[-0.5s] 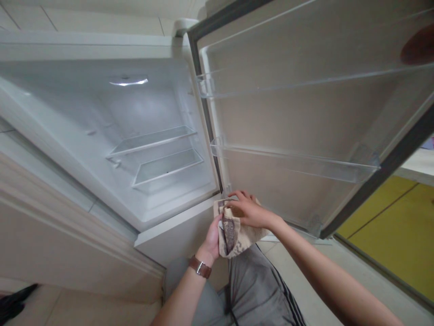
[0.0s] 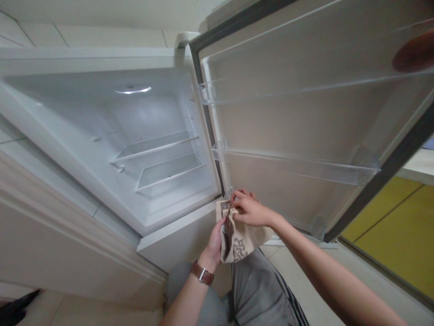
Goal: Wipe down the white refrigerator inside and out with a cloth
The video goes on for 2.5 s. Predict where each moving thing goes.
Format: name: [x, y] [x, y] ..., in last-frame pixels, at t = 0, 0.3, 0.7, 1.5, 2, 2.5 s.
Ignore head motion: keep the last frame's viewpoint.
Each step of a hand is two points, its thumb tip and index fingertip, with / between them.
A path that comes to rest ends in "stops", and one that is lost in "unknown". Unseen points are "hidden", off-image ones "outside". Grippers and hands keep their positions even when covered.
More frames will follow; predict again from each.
beige patterned cloth: [241, 235] [239, 236] [240, 241] [242, 239] [207, 209] [227, 196]
left hand: [230, 217]/[239, 214] [222, 215]/[237, 213] [221, 223]/[233, 220] [229, 222]/[237, 221] [201, 207]/[201, 202] [239, 209]/[240, 208]
right hand: [234, 215]/[239, 216] [231, 211]/[235, 209] [235, 221]/[234, 216] [228, 222]/[227, 218] [328, 210]/[331, 203] [355, 200]/[363, 196]

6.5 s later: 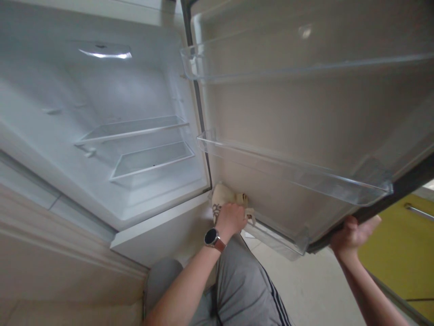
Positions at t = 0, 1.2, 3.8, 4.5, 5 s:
beige patterned cloth: [229, 201] [246, 213] hidden [285, 245] [244, 212]
white refrigerator door: [288, 127] [288, 124] [282, 128] [279, 124] [278, 127]

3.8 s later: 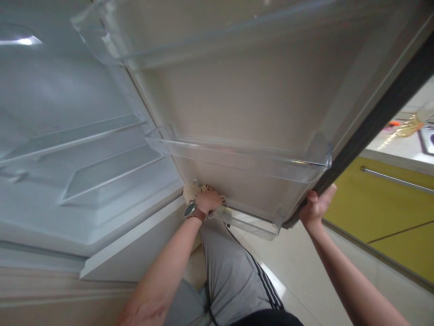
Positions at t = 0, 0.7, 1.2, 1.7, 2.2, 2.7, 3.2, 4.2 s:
beige patterned cloth: hidden [263, 227] [223, 205] [254, 215] [262, 232] [263, 227] [208, 213] [194, 218]

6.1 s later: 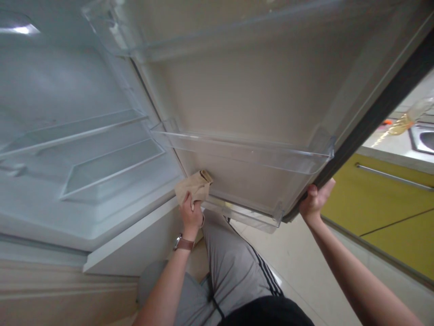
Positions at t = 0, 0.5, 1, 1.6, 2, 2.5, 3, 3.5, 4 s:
beige patterned cloth: [194, 187] [247, 209] [257, 216] [208, 194] [207, 194] [208, 194] [208, 193] [209, 194] [267, 209]
left hand: [198, 198]/[198, 191] [261, 225]/[261, 220] [259, 224]/[258, 217] [210, 198]/[209, 193] [211, 199]/[210, 196] [212, 198]/[211, 196] [214, 196]/[213, 196] [213, 193]/[210, 196] [269, 202]/[266, 204]
right hand: [313, 187]/[318, 175] [314, 187]/[318, 175] [313, 187]/[318, 174] [313, 187]/[318, 175] [313, 187]/[318, 174] [312, 184]/[316, 172] [312, 178]/[313, 168] [313, 196]/[320, 181] [313, 195]/[321, 179]

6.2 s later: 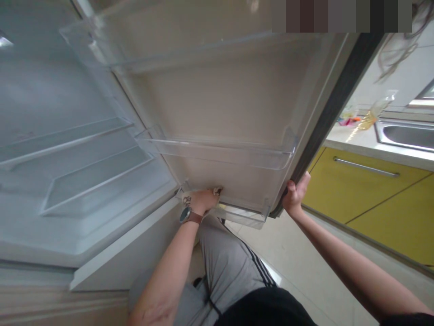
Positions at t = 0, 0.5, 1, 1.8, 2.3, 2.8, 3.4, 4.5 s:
beige patterned cloth: [205, 197] [239, 207] [203, 194] [196, 191] [145, 204] [195, 219] [261, 237] [263, 218]
left hand: [221, 194]/[216, 200] [247, 202]/[240, 207] [209, 192]/[204, 196] [181, 192]/[186, 191] [140, 203]/[145, 198] unknown
right hand: [291, 183]/[296, 170] [291, 182]/[296, 169] [291, 181]/[295, 167] [290, 173]/[292, 162] [290, 177]/[294, 165] [291, 184]/[297, 170] stops

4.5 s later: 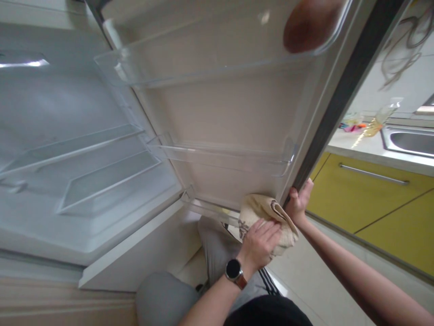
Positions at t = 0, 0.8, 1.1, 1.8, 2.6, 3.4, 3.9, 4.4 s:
beige patterned cloth: [267, 222] [267, 238] [224, 228] [142, 191] [223, 207] [235, 204] [230, 205] [222, 209]
white refrigerator door: [227, 118] [228, 118] [230, 119] [233, 120] [234, 121] [238, 116] stops
left hand: [276, 243]/[289, 233] [267, 259]/[267, 256] [231, 241]/[234, 232] [124, 185]/[128, 178] [240, 212]/[239, 208] [204, 203]/[203, 200] stops
right hand: [293, 189]/[300, 176] [292, 188]/[299, 175] [291, 185]/[298, 173] [292, 182]/[297, 171] [292, 178]/[296, 169] [288, 164]/[288, 159] [238, 203]/[237, 198] [225, 209]/[226, 201]

